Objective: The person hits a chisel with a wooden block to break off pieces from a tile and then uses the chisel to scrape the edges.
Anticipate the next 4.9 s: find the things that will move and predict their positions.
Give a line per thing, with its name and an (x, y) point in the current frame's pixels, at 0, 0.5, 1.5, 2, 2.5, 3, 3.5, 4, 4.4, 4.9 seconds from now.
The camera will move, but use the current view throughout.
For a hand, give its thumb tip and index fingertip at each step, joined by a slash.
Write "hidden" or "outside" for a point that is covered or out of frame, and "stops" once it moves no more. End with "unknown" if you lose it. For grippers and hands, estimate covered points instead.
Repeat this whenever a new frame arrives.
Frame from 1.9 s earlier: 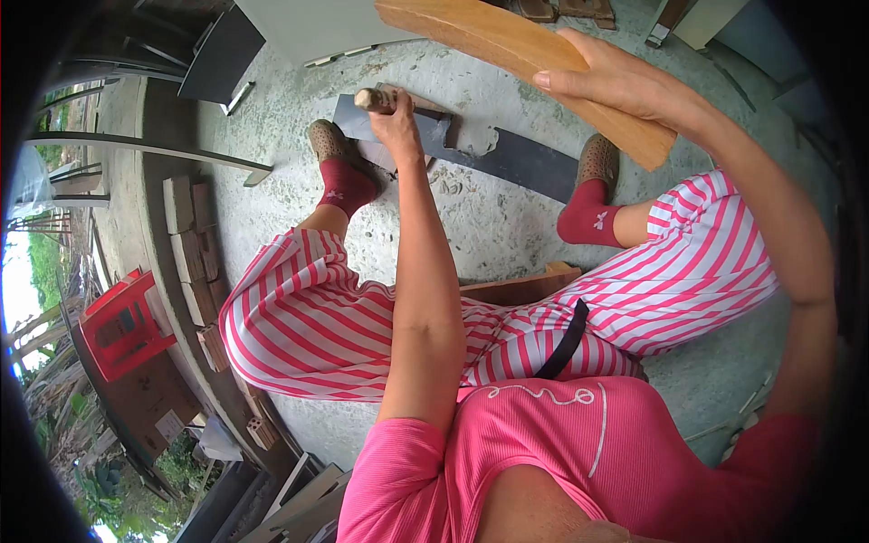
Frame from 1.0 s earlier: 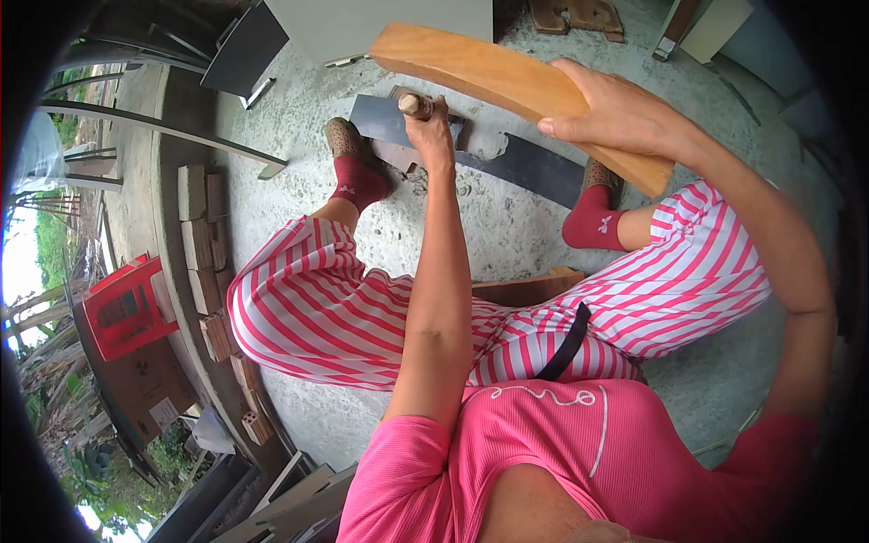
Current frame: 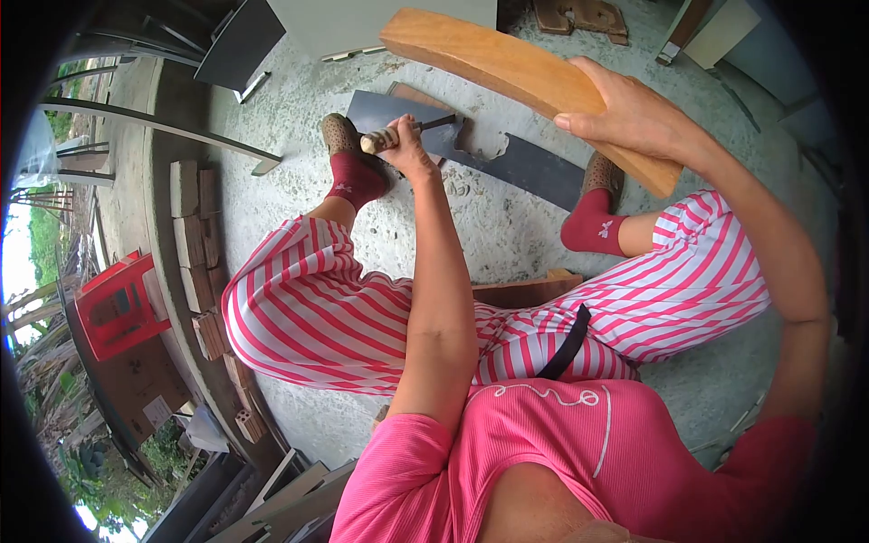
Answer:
curved wooden block: (540, 84) (550, 102) (511, 107) (538, 90) (542, 86) (552, 95) (511, 17) (494, 73) (504, 56) (546, 32)
wooden-handled chisel: (405, 133) (404, 153) (418, 115) (425, 176) (395, 135) (401, 108) (421, 86) (432, 91) (422, 98) (402, 111)
left hand: (405, 118)/(400, 118) (388, 142)/(396, 140) (430, 99)/(421, 101) (398, 180)/(414, 172) (381, 120)/(384, 124) (407, 89)/(399, 94) (435, 70)/(410, 75) (446, 71)/(430, 78) (438, 85)/(422, 88) (399, 92)/(385, 98)
right hand: (561, 125)/(570, 79) (573, 148)/(579, 102) (561, 158)/(547, 85) (562, 129)/(570, 80) (569, 128)/(574, 78) (578, 135)/(582, 88) (536, 101)/outside (501, 106)/(508, 58) (506, 84)/(520, 44) (560, 58)/(565, 31)

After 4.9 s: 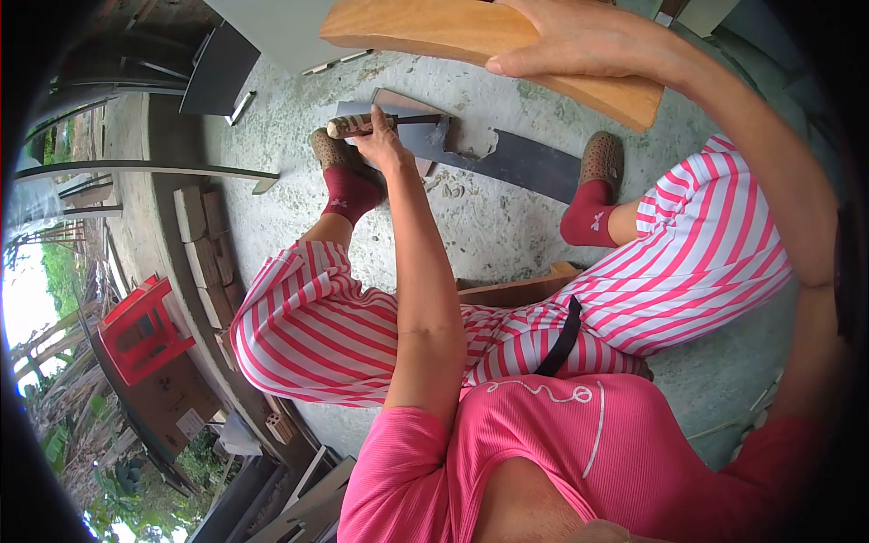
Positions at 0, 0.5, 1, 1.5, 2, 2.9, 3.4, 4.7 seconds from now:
curved wooden block: (492, 38) (576, 56) (560, 73) (549, 92) (551, 99) (550, 110) (551, 112) (366, 76)
wooden-handled chisel: (380, 124) (399, 123) (388, 146) (385, 157) (389, 147) (394, 137) (391, 133) (389, 103)
left hand: (373, 106)/(362, 112) (408, 111)/(397, 109) (376, 135)/(375, 136) (361, 158)/(367, 158) (380, 131)/(363, 145) (395, 123)/(369, 129) (394, 118)/(369, 126) (404, 94)/(384, 100)
right hand: (504, 70)/(519, 28) (586, 99)/(587, 51) (571, 117)/(576, 61) (565, 129)/(568, 78) (568, 140)/(569, 81) (568, 150)/(570, 95) (567, 151)/(568, 93) (340, 115)/(392, 54)

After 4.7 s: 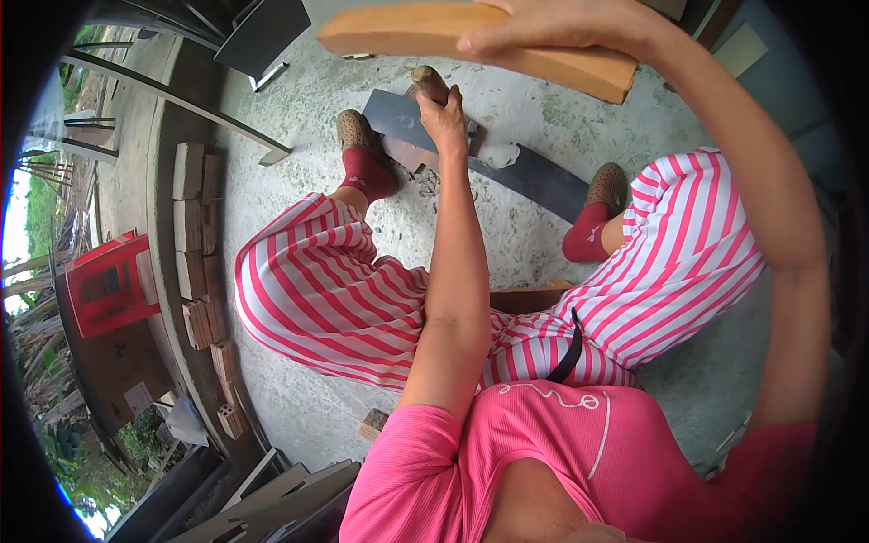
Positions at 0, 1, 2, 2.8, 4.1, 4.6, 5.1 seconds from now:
curved wooden block: (478, 38) (476, 73) (492, 59) (551, 37) (514, 44) (519, 65) (598, 28)
wooden-handled chisel: (439, 92) (439, 105) (441, 102) (439, 93) (425, 108) (436, 96) (436, 93)
left hand: (455, 87)/(433, 89) (452, 89)/(433, 86) (455, 86)/(436, 82) (456, 84)/(439, 85) (439, 93)/(426, 94) (451, 88)/(438, 84) (452, 83)/(440, 85)
right hand: (462, 53)/(493, 34) (469, 97)/(484, 65) (496, 82)/(512, 55) (423, 42)/(464, 47) (493, 36)/(521, 29) (508, 74)/(538, 71) unknown

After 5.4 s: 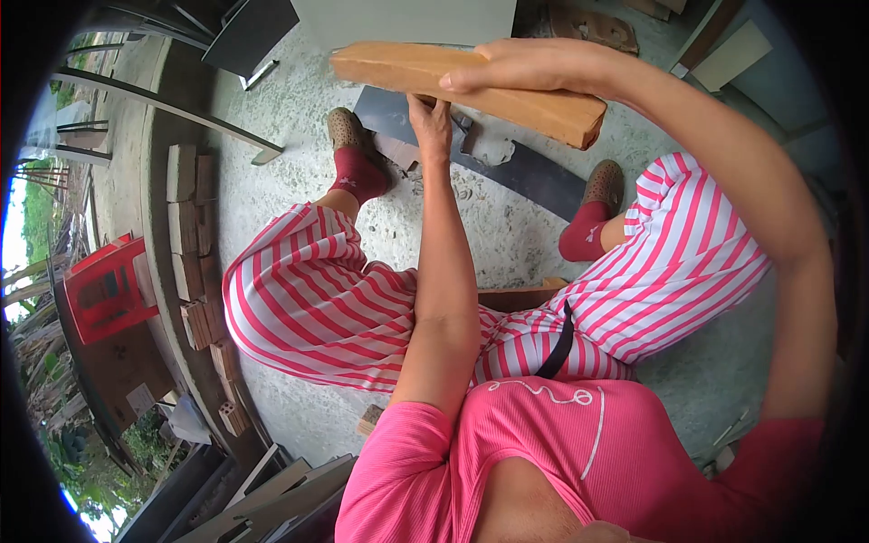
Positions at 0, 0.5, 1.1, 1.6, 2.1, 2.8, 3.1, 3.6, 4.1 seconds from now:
curved wooden block: (468, 84) (571, 83) (625, 215) (615, 213) (604, 178) (537, 151) (599, 139) (586, 148) (549, 145)
wooden-handled chisel: (437, 106) (415, 104) (432, 113) (432, 88) (412, 113) (415, 92) (429, 93) stops
left hand: (445, 88)/(432, 80) (432, 101)/(410, 98) (450, 106)/(419, 98) (450, 82)/(427, 79) (429, 102)/(404, 105) (438, 90)/(413, 85) (450, 92)/(425, 89) stops
right hand: (451, 96)/(487, 89) (597, 92)/(588, 114) (647, 223)/(606, 229) (642, 207)/(598, 219) (626, 211)/(592, 201) (559, 170)/(529, 164) (629, 151)/(578, 143) (619, 189)/(566, 175) (571, 197)/(559, 150)

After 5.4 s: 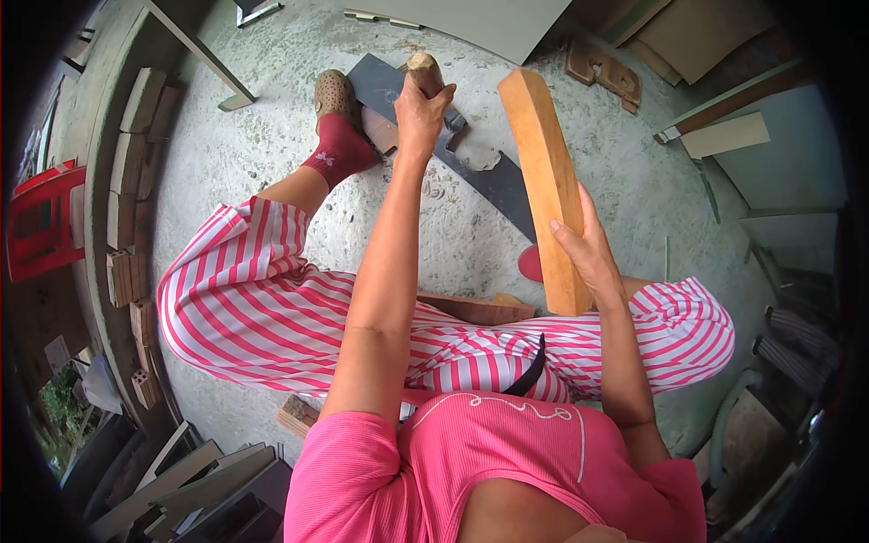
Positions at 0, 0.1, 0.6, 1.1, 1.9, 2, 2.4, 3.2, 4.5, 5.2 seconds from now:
curved wooden block: (550, 187) (563, 200) (549, 201) (616, 139) (554, 180) (567, 201) (576, 203) (556, 174) (586, 172) (550, 141)
wooden-handled chisel: (432, 84) (431, 84) (435, 86) (446, 85) (429, 83) (427, 86) (430, 91) (432, 114) (407, 115) (410, 116)
left hand: (455, 86)/(431, 81) (454, 89)/(430, 79) (460, 89)/(439, 86) (467, 92)/(442, 79) (449, 84)/(428, 83) (449, 87)/(427, 85) (458, 91)/(434, 91) (454, 108)/(424, 104) (421, 102)/(408, 105) (431, 103)/(411, 106)
right hand: (554, 223)/(572, 181) (563, 225)/(580, 192) (550, 229)/(569, 196) (619, 150)/(637, 79) (561, 215)/(577, 172) (576, 226)/(584, 197) (586, 227)/(591, 204) (561, 211)/(590, 165) (592, 198)/(605, 166) (562, 191)/(582, 133)

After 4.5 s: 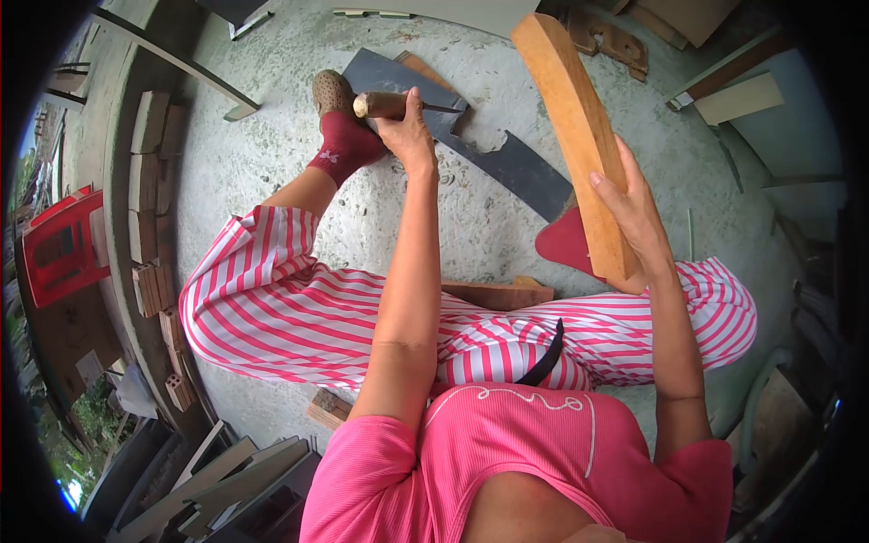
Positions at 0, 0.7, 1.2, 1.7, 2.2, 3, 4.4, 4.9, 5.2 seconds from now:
curved wooden block: (588, 147) (541, 117) (458, 104) (410, 91) (566, 102) (616, 147) (527, 71) (516, 57) (364, 68)
wooden-handled chisel: (402, 106) (404, 106) (411, 118) (413, 118) (410, 105) (416, 107) (434, 100) (416, 99) (420, 113)
left hand: (413, 91)/(401, 96) (422, 92)/(404, 97) (429, 97)/(415, 96) (430, 97)/(412, 95) (425, 92)/(408, 94) (442, 95)/(431, 93) (450, 91)/(433, 93) (435, 87)/(419, 89) (440, 93)/(423, 89)
right hand: (595, 174)/(609, 138) (558, 168)/(577, 105) (498, 145)/(480, 84) (451, 134)/(427, 59) (600, 159)/(600, 100) (638, 195)/(635, 151) (536, 95)/(535, 45) (540, 90)/(517, 10) (462, 137)/(452, 47)

